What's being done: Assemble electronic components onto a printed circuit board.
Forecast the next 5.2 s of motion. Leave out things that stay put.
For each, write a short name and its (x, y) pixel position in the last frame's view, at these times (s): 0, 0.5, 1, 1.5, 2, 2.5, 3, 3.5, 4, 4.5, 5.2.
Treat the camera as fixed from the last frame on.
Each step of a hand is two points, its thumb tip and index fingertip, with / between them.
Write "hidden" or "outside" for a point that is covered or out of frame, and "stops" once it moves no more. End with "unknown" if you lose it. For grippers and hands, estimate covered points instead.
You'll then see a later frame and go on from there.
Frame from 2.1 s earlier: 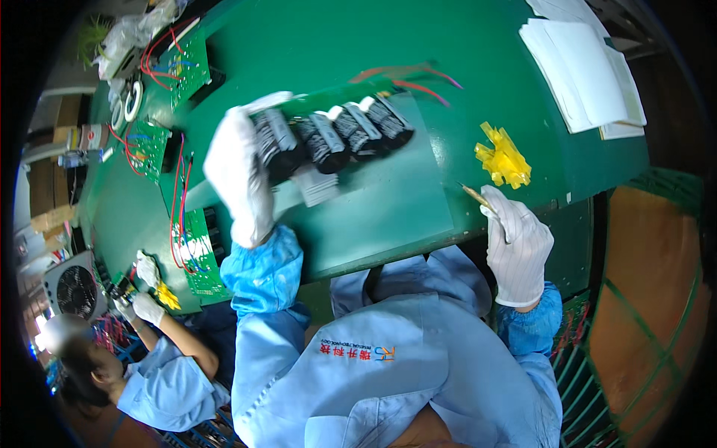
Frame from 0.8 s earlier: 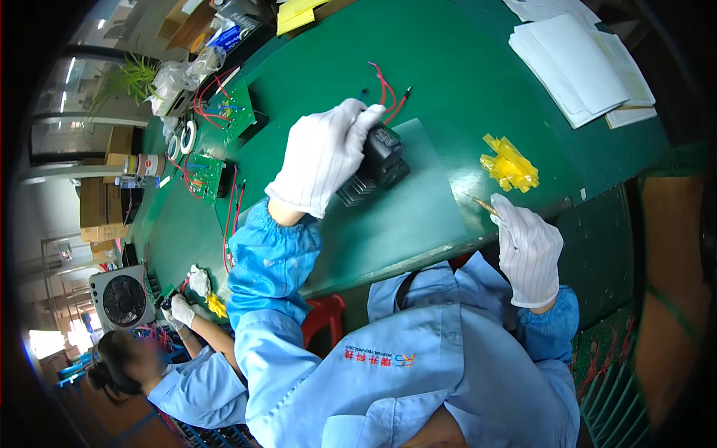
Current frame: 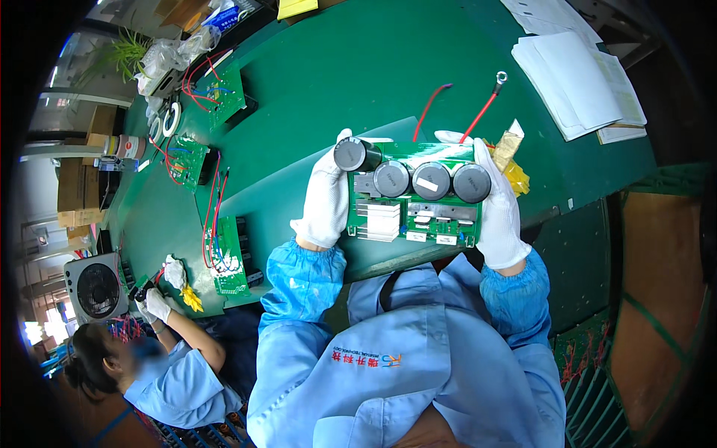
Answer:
green circuit board with black capacitors and wires: (413, 193) (483, 173) (482, 177) (448, 191) (420, 193) (418, 192) (420, 196) (415, 194) (414, 191) (413, 190) (418, 199)
scraper blade with tape-wrapped handle: (501, 157) (575, 172) (576, 179) (533, 175) (501, 165) (491, 161) (500, 166) (500, 169) (485, 158) (485, 159) (501, 171)
left hand: (337, 135)/(373, 140) (339, 180)/(309, 143) (454, 278)/(469, 237) (348, 191)/(387, 183) (357, 151)/(391, 148) (355, 158)/(380, 147) (353, 159)/(381, 153) (347, 157)/(385, 153) (349, 149)/(395, 151) (347, 150)/(393, 148) (355, 154)/(394, 161)
right hand: (477, 161)/(457, 140) (567, 159)/(535, 135) (568, 168)/(536, 142) (526, 162)/(492, 145) (487, 159)/(460, 150) (481, 158)/(454, 148) (476, 177)/(476, 150) (488, 161)/(459, 151) (483, 162)/(450, 151) (475, 173)/(455, 154) (471, 211)/(478, 149)

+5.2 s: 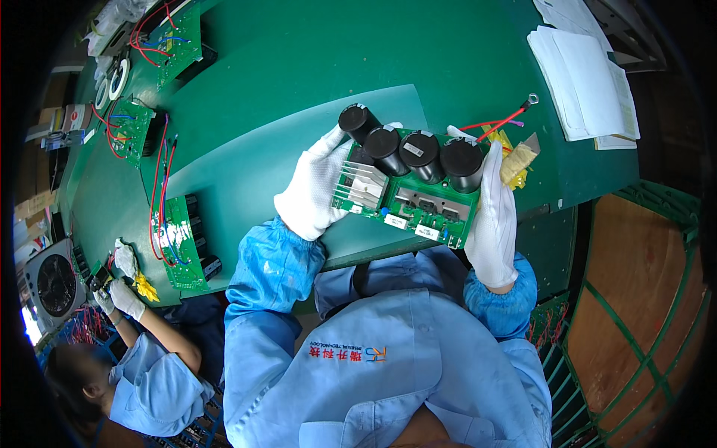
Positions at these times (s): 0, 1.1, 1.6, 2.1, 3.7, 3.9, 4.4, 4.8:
scraper blade with tape-wrapped handle: (510, 166) (526, 185) (528, 177) (520, 165) (510, 155) (512, 156) (518, 169) (522, 184)
left hand: (336, 121)/(381, 133) (315, 124)/(385, 120) (329, 122)/(398, 123) (323, 121)/(395, 122) (324, 112)/(392, 119) (323, 109)/(393, 118) (325, 110)/(383, 115) (327, 114)/(387, 119)
right hand: (466, 200)/(492, 138) (462, 206)/(497, 152) (468, 190)/(493, 145) (489, 168)/(481, 137) (490, 167)/(490, 137) (464, 192)/(494, 136) (473, 203)/(496, 145) (464, 204)/(495, 151)

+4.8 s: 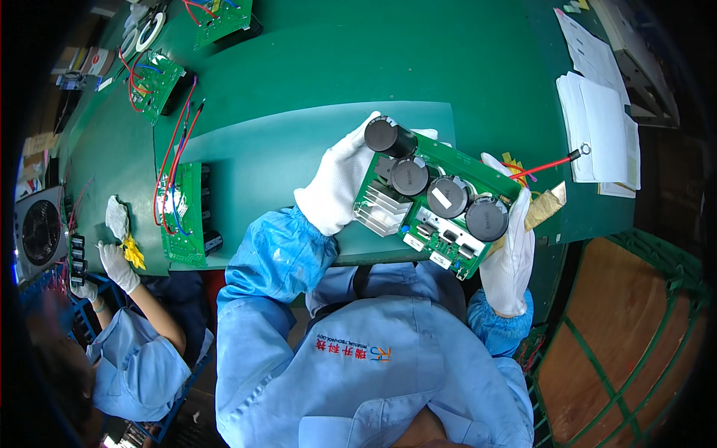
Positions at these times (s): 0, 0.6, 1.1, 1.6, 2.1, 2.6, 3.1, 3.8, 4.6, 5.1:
green circuit board with black capacitors and wires: (435, 202) (433, 204) (432, 204) (430, 193) (431, 191) (429, 182) (428, 180) (430, 185) (432, 209) (421, 210)
scraper blade with tape-wrapped handle: (534, 214) (535, 219) (533, 214) (518, 201) (525, 196) (527, 180) (527, 173) (526, 181) (528, 197) (516, 182)
left hand: (371, 113)/(423, 131) (370, 116)/(423, 136) (364, 127)/(397, 138) (366, 126)/(401, 140) (367, 127)/(398, 141) (365, 122)/(398, 128) (354, 116)/(387, 117) (352, 133)/(375, 112) (367, 178)/(316, 111) (351, 252)/(361, 251)
right hand: (477, 224)/(518, 180) (478, 228)/(515, 181) (475, 223)/(503, 167) (482, 216)/(489, 166) (484, 221)/(502, 164) (467, 207)/(511, 154) (472, 201)/(505, 153) (486, 187)/(490, 155) (480, 212)/(505, 177) (498, 197)/(488, 171)

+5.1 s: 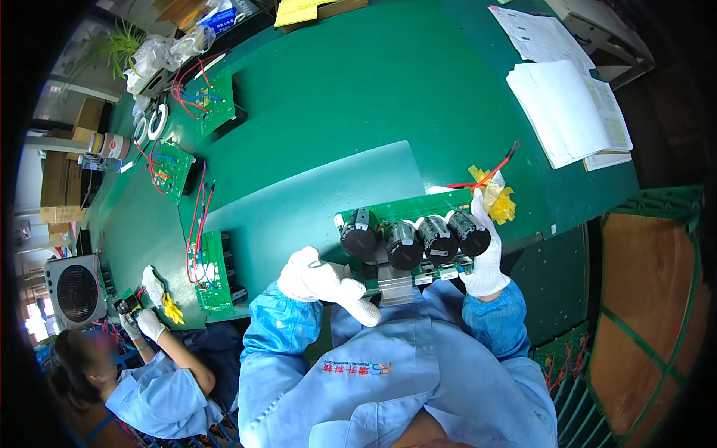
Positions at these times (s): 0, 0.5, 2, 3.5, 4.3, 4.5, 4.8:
green circuit board with black capacitors and wires: (410, 240) (417, 242) (385, 212) stops
scraper blade with tape-wrapped handle: (492, 190) (496, 192) (472, 241) (514, 230) (429, 220) (420, 219) (411, 220)
left hand: (353, 287)/(355, 283) (387, 298)/(405, 305) (307, 187)/(357, 184) (311, 181)/(358, 186) stops
right hand: (475, 210)/(465, 189) (488, 205)/(461, 191) (467, 216)/(446, 241) (492, 221)/(478, 220) (425, 226)/(411, 193) (415, 226)/(406, 197) (413, 226)/(401, 204)

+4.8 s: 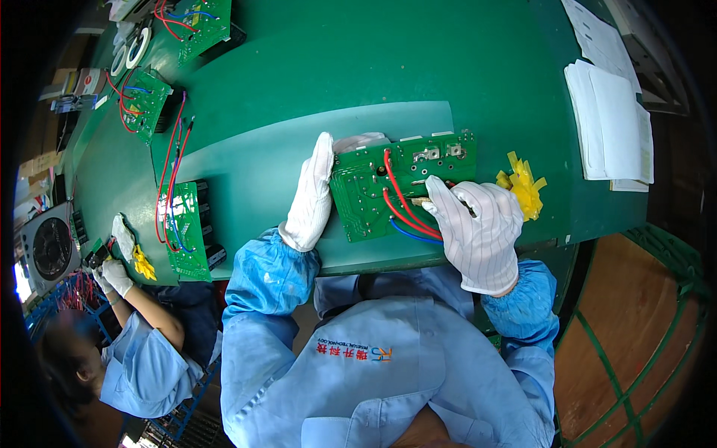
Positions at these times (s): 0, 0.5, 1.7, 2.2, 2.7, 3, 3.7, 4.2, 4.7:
scraper blade with tape-wrapped handle: (438, 202) (436, 206) (427, 252) (434, 231) (435, 222) (435, 222) (433, 220) (430, 220) (425, 226)
left hand: (318, 132)/(370, 141) (318, 129)/(373, 142) (327, 135)/(353, 130) (338, 153)/(333, 114) (332, 130)/(367, 141) stops
right hand: (436, 207)/(432, 181) (435, 212)/(434, 191) (428, 258)/(427, 237) (438, 230)/(442, 209) (437, 228)/(441, 213) (439, 227)/(441, 213) (435, 227)/(438, 214) (435, 227)/(436, 212) (430, 232)/(431, 217)

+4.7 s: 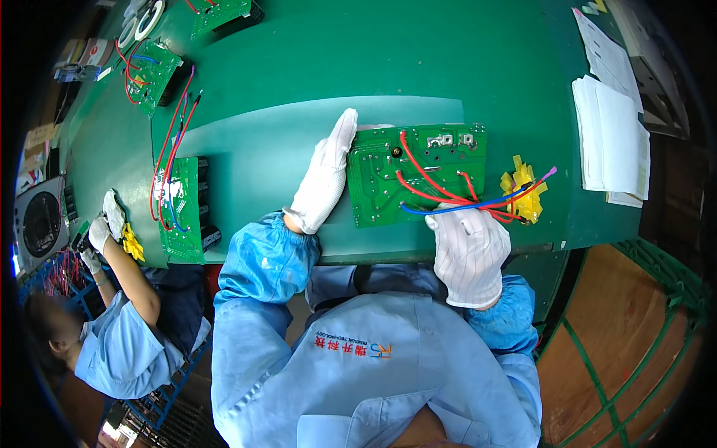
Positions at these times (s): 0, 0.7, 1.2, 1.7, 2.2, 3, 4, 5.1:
green circuit board with black capacitors and wires: (416, 175) (419, 173) (417, 176) (417, 178) (416, 177) (398, 182) stops
scraper blade with tape-wrapped handle: (430, 220) (422, 227) (411, 232) (433, 248) (501, 194) (465, 221) (452, 242) (466, 233)
left hand: (344, 115)/(380, 133) (348, 126)/(367, 125) (347, 128)/(369, 123) (329, 110)/(385, 135) (328, 106)/(390, 134) (321, 99)/(378, 132) stops
right hand: (434, 227)/(437, 211) (429, 232)/(433, 218) (413, 240)/(419, 228) (434, 254)/(438, 239) (502, 199)/(508, 193) (463, 224)/(469, 217) (451, 249)/(451, 241) (457, 244)/(462, 239)

